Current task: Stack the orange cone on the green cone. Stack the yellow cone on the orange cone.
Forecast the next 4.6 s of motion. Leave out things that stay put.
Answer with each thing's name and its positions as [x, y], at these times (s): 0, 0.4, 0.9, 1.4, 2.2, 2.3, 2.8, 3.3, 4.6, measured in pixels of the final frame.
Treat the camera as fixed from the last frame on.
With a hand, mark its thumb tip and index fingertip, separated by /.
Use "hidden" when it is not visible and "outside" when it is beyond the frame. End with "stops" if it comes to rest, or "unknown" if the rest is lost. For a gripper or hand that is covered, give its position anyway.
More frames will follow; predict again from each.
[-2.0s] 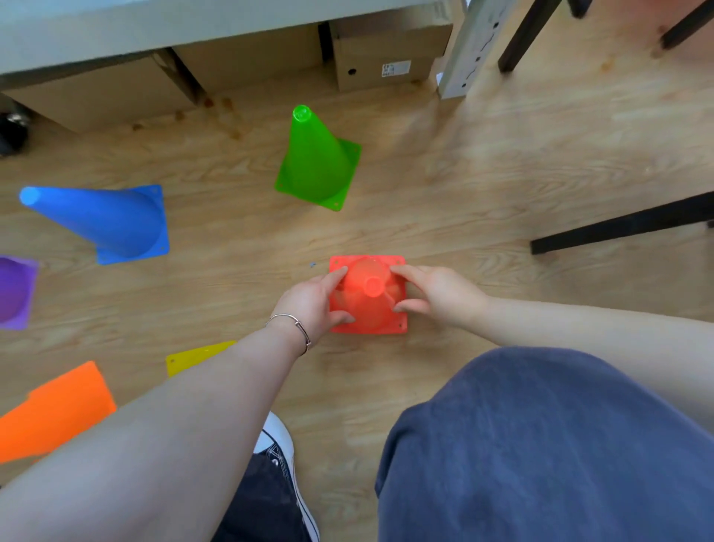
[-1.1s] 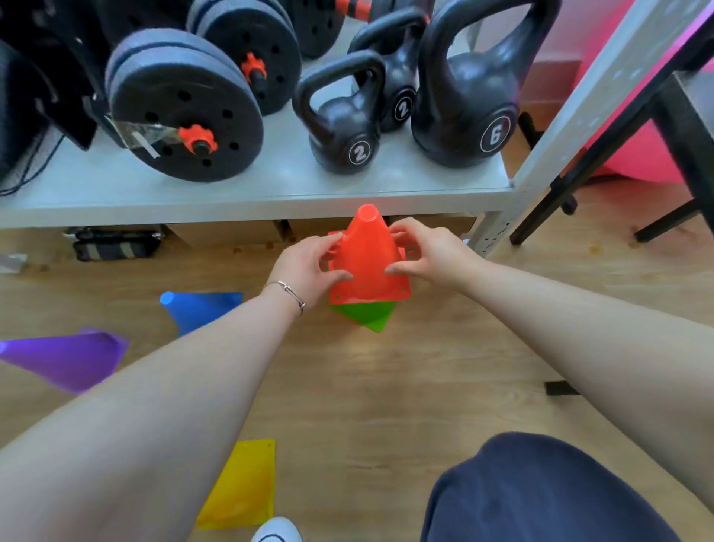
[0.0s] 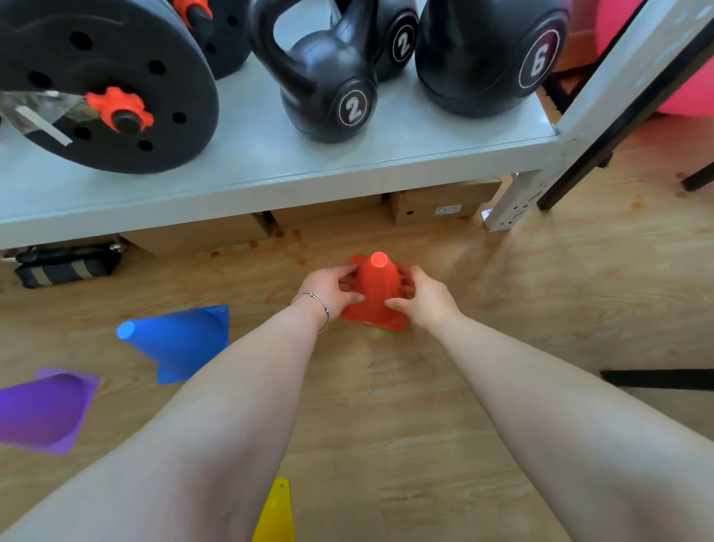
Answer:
red-orange cone: [377, 291] [387, 315] [391, 332] [391, 334] stops
yellow cone: [276, 515] [276, 515] [276, 515] [276, 515] [276, 515] [276, 515] [276, 515] [276, 515] [251, 372]
left hand: [362, 299]/[358, 266] [377, 326]/[363, 297] [380, 345]/[365, 314] [381, 348]/[366, 321] [343, 324]/[315, 284] [320, 322]/[285, 279] [171, 484]/[119, 441] outside [235, 404]/[208, 362]
right hand: [385, 303]/[397, 269] [402, 325]/[402, 291] [405, 347]/[406, 306] [406, 344]/[402, 304] [415, 290]/[406, 248] [402, 296]/[389, 249] [280, 374]/[247, 331] [276, 527]/[271, 480] [277, 395]/[268, 330]

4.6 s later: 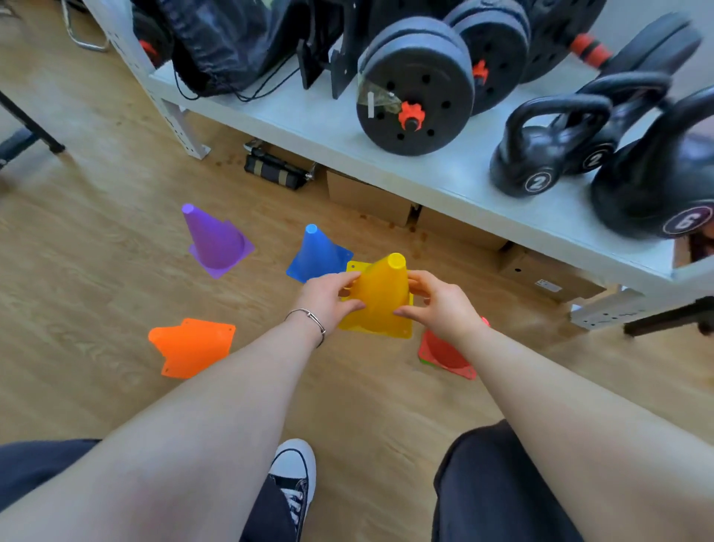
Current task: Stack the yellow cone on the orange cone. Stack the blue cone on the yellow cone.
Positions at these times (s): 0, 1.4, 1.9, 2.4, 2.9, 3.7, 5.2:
yellow cone: [380, 295] [458, 340] stops
blue cone: [318, 256] [318, 256] [318, 256] [318, 256] [318, 256] [318, 262] [485, 303]
left hand: [365, 305]/[359, 275] [448, 344]/[445, 322] [456, 319]/[451, 292] [400, 264]/[389, 213] [290, 249]/[284, 210] [290, 266]/[304, 247] [456, 310]/[461, 282]
right hand: [392, 315]/[403, 278] [464, 356]/[480, 331] [500, 321]/[510, 300] [478, 278]/[495, 240] [376, 251]/[384, 223] [320, 274]/[337, 261] [492, 324]/[508, 287]

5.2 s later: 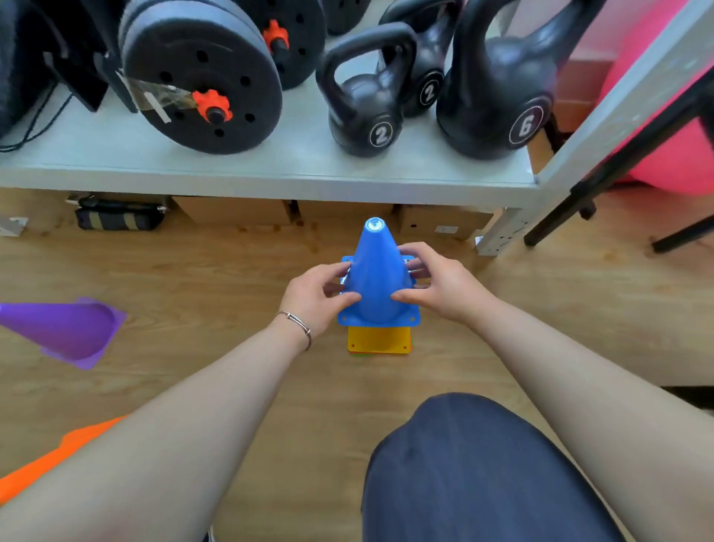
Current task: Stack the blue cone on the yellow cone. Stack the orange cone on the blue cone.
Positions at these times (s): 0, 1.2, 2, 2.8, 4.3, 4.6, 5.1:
blue cone: [378, 278] [384, 320] [368, 324] stops
bright orange cone: [80, 463] [80, 463] [80, 463] [80, 463] [147, 365] [234, 303] [372, 284]
left hand: [355, 297]/[350, 264] [365, 323]/[358, 298] [230, 302]/[193, 257] outside [134, 394]/[118, 353] [217, 330]/[201, 286] [351, 299]/[338, 257]
right hand: [393, 297]/[396, 252] [406, 331]/[401, 297] [317, 277]/[307, 227] [110, 397]/[91, 354] [178, 366]/[172, 326] [267, 315]/[260, 268] [398, 297]/[388, 254]

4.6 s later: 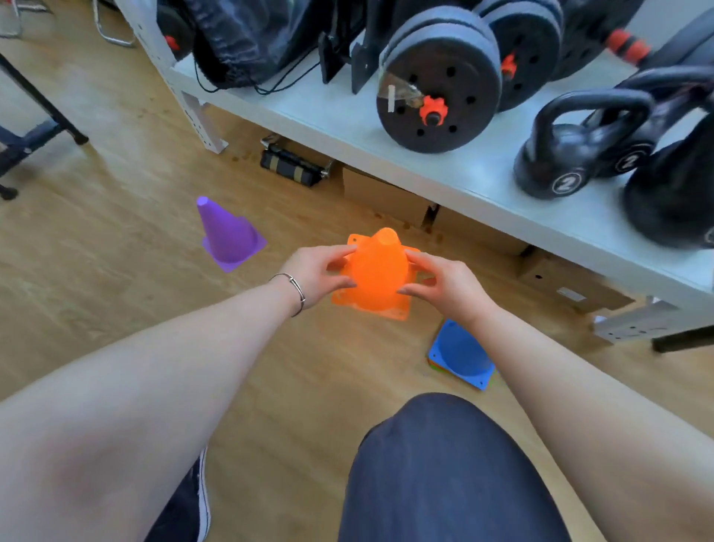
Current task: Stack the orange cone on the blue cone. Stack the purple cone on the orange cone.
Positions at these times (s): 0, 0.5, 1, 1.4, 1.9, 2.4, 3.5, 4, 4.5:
bright orange cone: [378, 273] [497, 309] [483, 345] [478, 347] [473, 345] [482, 339] stops
left hand: [353, 287]/[353, 248] [471, 314]/[472, 273] [462, 349]/[470, 319] [460, 351]/[464, 321] [454, 351]/[458, 318] [457, 324]/[457, 285] [281, 169]/[282, 122] [185, 193]/[172, 157] [201, 236]/[205, 210]
right hand: [397, 294]/[403, 254] [516, 332]/[521, 291] [493, 370]/[504, 335] [485, 369]/[506, 333] [474, 369]/[494, 337] [513, 347]/[535, 303] [344, 213]/[359, 164] [270, 212]/[270, 167] [243, 235]/[260, 209]

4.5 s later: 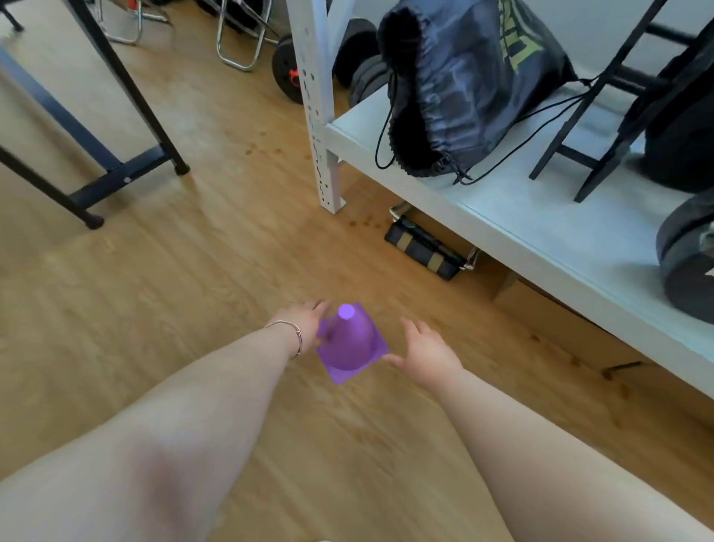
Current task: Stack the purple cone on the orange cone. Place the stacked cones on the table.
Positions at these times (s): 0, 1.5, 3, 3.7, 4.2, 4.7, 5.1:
purple cone: [350, 341] [533, 461] outside outside outside outside outside
left hand: [323, 337]/[330, 298] [504, 462]/[515, 412] outside outside outside outside outside
right hand: [384, 355]/[404, 315] [549, 495]/[555, 429] outside outside outside outside outside

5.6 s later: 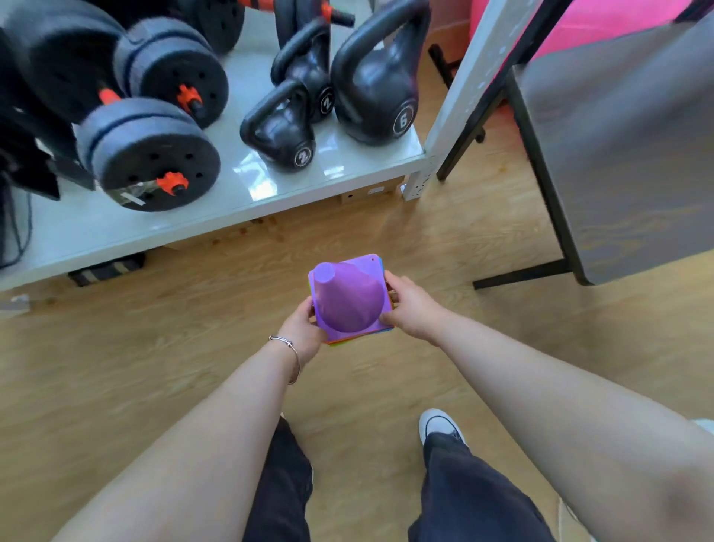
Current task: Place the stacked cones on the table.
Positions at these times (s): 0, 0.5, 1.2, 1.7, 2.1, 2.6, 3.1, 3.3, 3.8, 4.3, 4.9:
purple cone: [348, 297] [379, 275] hidden hidden hidden hidden hidden hidden hidden hidden hidden
left hand: [329, 338]/[335, 304] [355, 406]/[341, 316] unknown
right hand: [383, 317]/[375, 289] [476, 354]/[449, 208] unknown

